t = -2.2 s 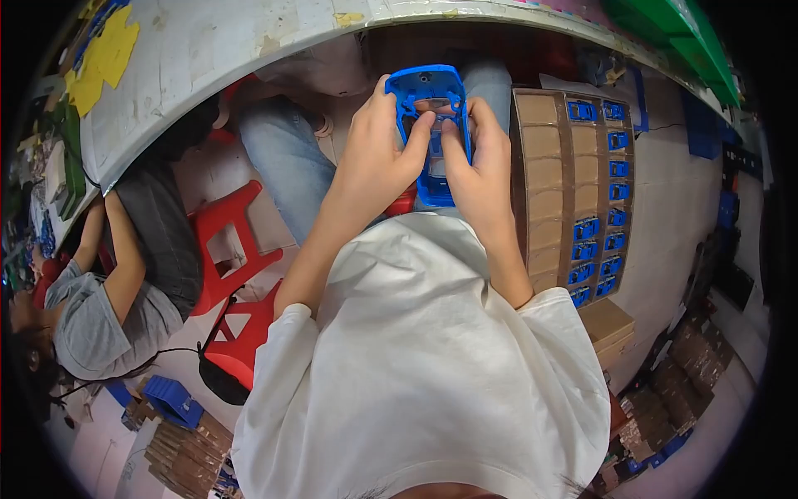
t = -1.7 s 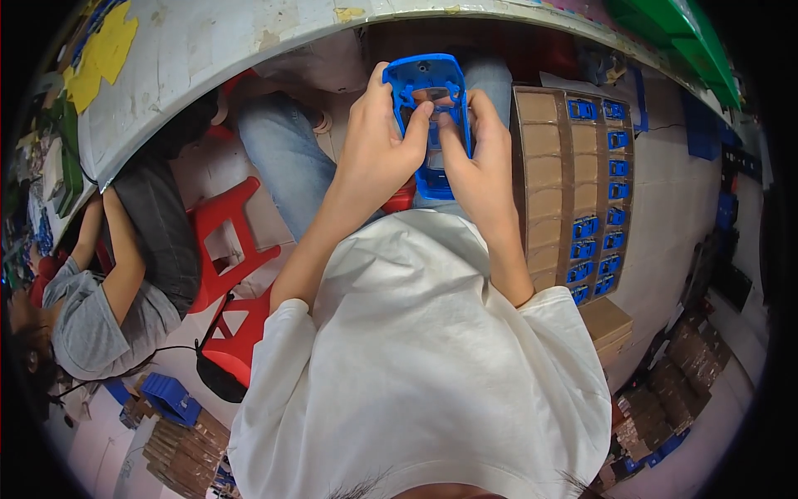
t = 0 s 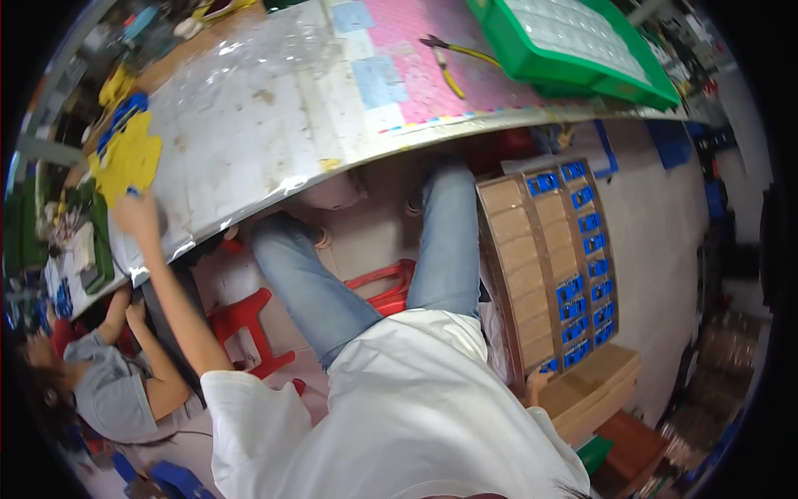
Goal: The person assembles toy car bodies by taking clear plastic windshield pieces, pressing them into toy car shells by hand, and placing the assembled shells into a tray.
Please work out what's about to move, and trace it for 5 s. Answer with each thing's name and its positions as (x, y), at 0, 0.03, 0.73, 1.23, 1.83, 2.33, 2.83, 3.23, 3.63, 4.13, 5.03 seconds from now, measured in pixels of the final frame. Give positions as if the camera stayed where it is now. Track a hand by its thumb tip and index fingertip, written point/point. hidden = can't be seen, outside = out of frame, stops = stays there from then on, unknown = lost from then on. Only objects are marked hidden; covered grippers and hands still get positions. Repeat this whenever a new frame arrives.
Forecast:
blue toy car shell: (549, 367) (550, 365) (532, 292) (418, 226) (422, 247) (396, 279) (433, 249) (435, 243) (428, 245) (419, 245) (423, 241)
clear plastic windshield piece: hidden hidden (240, 121) (358, 226) (364, 247) (362, 257) (343, 222) (346, 224) (323, 219) (331, 215) (343, 233)
left hand: (145, 186)/(126, 196) (151, 177)/(131, 183) (240, 115)/(243, 111) (327, 249)/(333, 244) (331, 233)/(330, 231) (352, 261)/(357, 249) (345, 255)/(348, 242) (349, 249)/(352, 242) (324, 233)/(320, 231) (330, 245)/(324, 239) (347, 258)/(341, 253)
right hand: (538, 365)/(551, 369) (537, 362)/(550, 366) (543, 289)/(529, 277) (461, 216)/(391, 193) (460, 240)/(399, 223) (420, 293)/(385, 263) (450, 253)/(424, 209) (454, 243)/(418, 210) (446, 239)/(413, 215) (440, 228)/(404, 222) (445, 220)/(406, 216)

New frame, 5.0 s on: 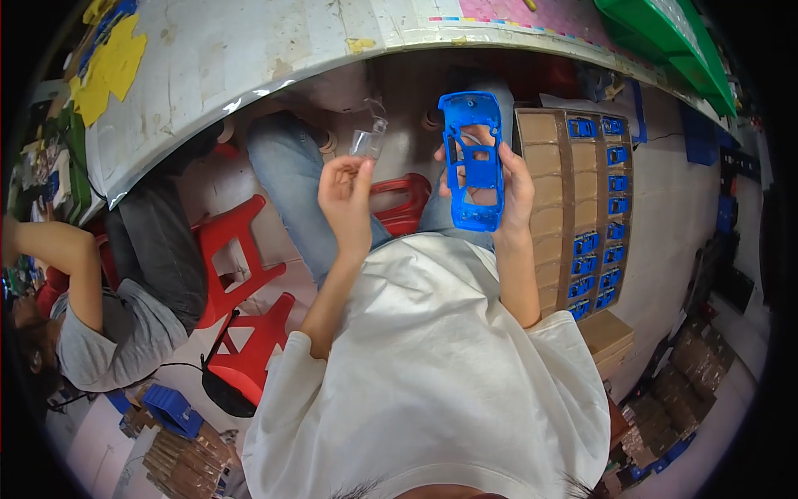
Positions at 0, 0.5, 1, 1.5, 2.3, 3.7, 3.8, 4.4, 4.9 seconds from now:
blue toy car shell: (474, 161) (485, 157) (487, 158) (487, 157) (477, 160) (445, 183) (446, 182) (445, 176) (440, 176)
clear plastic windshield piece: (369, 135) (472, 191) (477, 185) (476, 187) (469, 184) (442, 176) (443, 175) (441, 170) (437, 171)
left hand: (368, 166)/(363, 159) (451, 244)/(469, 227) (459, 237)/(480, 227) (461, 242)/(480, 229) (457, 240)/(475, 227) (436, 153)/(423, 136) (439, 153)/(425, 136) (388, 142)/(392, 142) (432, 153)/(416, 151)
right hand: (507, 142)/(457, 127) (521, 138)/(470, 117) (523, 135)/(486, 129) (520, 134)/(485, 130) (516, 138)/(475, 133) (441, 163)/(446, 146) (443, 160)/(447, 147) (445, 154)/(450, 154) (445, 155)/(454, 153)

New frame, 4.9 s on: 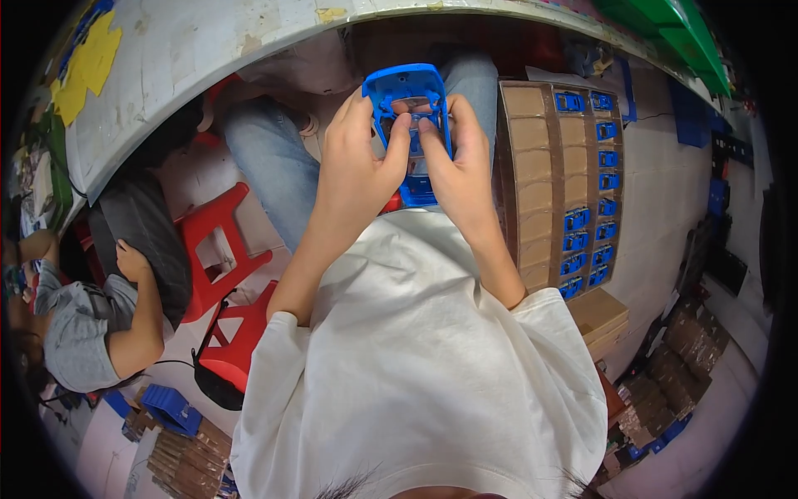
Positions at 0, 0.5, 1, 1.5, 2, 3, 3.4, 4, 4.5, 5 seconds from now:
blue toy car shell: (411, 132) (410, 130) (396, 115) (398, 98) (112, 105) (42, 155) (42, 155) (42, 155) hidden hidden
clear plastic windshield piece: (414, 137) (412, 135) (400, 119) (383, 107) hidden hidden hidden hidden hidden hidden
blue toy car shell: (570, 101) (570, 101) (570, 101) (570, 101) (570, 101) (592, 120) (567, 114) (479, 114) (451, 122) (446, 124)
clear plastic windshield piece: hidden hidden hidden hidden hidden outside outside (371, 107) (282, 66) (316, 68)
left hand: (408, 119)/(391, 117) (414, 115)/(399, 113) (389, 98)/(379, 93) (426, 129)/(351, 78) (126, 93)/(101, 103) outside outside (359, 150)/(364, 139) (284, 97)/(287, 83) (321, 93)/(321, 86)
right hand: (422, 119)/(432, 118) (425, 124)/(434, 115) (416, 134)/(402, 113) (395, 134)/(403, 117) (556, 123)/(558, 117) (600, 113)/(597, 128) (579, 114)/(572, 108) (512, 108)/(476, 81) (489, 107)/(449, 83) (487, 106)/(443, 85)

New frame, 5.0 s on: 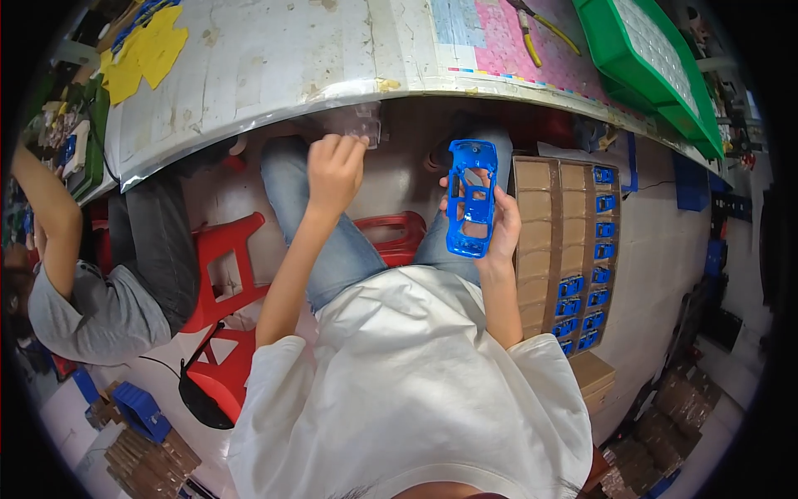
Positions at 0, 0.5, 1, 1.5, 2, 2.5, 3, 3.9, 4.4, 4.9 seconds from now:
blue toy car shell: (470, 198) (467, 197) (474, 198) (461, 197) (461, 197) (475, 197) (474, 203) (457, 205) (452, 213) (449, 205)
clear plastic windshield piece: (363, 127) (379, 135) (379, 136) (357, 122) (393, 167) (460, 224) (463, 222) (450, 213) (446, 222) (440, 208)
left hand: (364, 151)/(365, 144) (375, 169)/(376, 163) (371, 168)/(380, 161) (356, 145)/(348, 140) (373, 200)/(373, 195) (436, 264)/(451, 255) (438, 261)/(456, 250) (451, 261)/(452, 241) (430, 191)/(417, 162) (433, 183)/(424, 158)
right hand: (502, 184)/(468, 161) (496, 185)/(463, 162) (501, 186)/(471, 165) (488, 185)/(453, 167) (488, 185)/(454, 168) (502, 188)/(466, 163) (505, 191)/(463, 166) (487, 190)/(447, 167) (481, 195)/(455, 185) (445, 194)/(445, 188)

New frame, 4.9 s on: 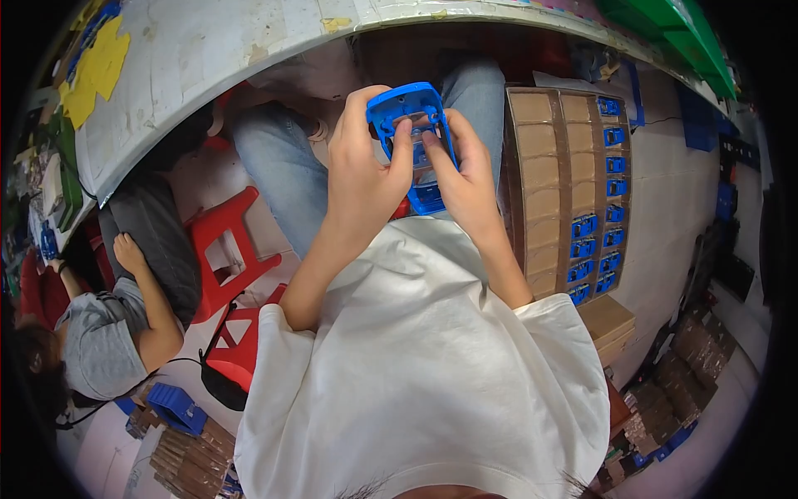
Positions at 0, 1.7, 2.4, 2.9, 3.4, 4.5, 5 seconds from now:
blue toy car shell: (415, 147) (409, 121) (390, 141) (401, 152) (316, 114) (107, 99) (107, 99)
clear plastic windshield piece: (419, 152) (411, 123) (394, 145) (403, 156) (299, 121) hidden hidden
blue toy car shell: (585, 225) (585, 225) (585, 225) (585, 225) (585, 225) (619, 220) (479, 114)
clear plastic windshield piece: hidden hidden hidden hidden hidden outside (281, 32)
left hand: (406, 123)/(389, 97) (413, 145)/(366, 110) (349, 148)/(395, 120) (356, 147)/(403, 133) (264, 124)/(299, 94) outside (254, 21)/(266, 17)
right hand: (423, 135)/(423, 128) (428, 144)/(421, 126) (450, 254)/(454, 133) (446, 260)/(412, 185) (491, 190)/(495, 177) (618, 210)/(623, 226) (507, 130)/(471, 72)

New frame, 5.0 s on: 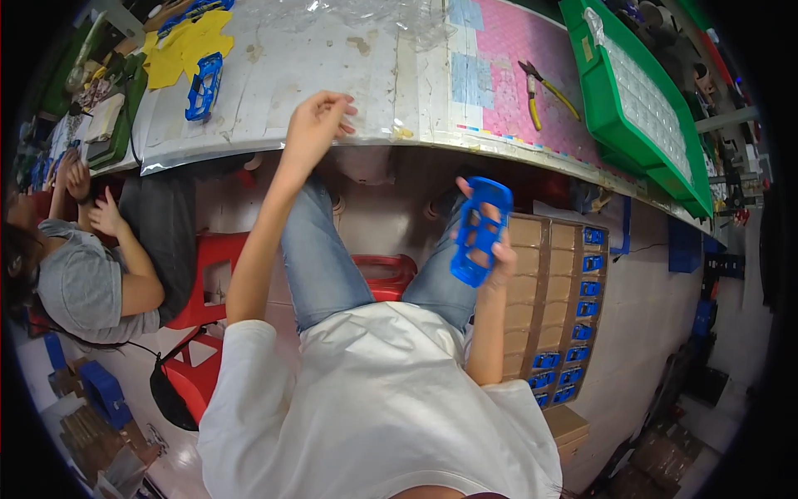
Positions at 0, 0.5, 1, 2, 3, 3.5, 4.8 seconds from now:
blue toy car shell: (481, 231) (447, 223) (476, 228) (472, 241) (463, 239) (463, 243) (439, 246)
clear plastic windshield piece: (358, 119) (403, 183) (366, 143) (379, 175) (447, 268) (455, 261) (437, 264)
left hand: (343, 100)/(351, 100) (371, 193)/(388, 177) (364, 179)/(372, 168) (377, 205)/(385, 194) (428, 300)/(445, 290) (434, 295)/(454, 281) (431, 235)/(423, 210)
right hand: (498, 245)/(482, 196) (466, 237)/(442, 194) (501, 239)/(472, 192) (499, 252)/(468, 214) (496, 233)/(462, 208) (495, 238)/(465, 211) (476, 239)/(445, 226)

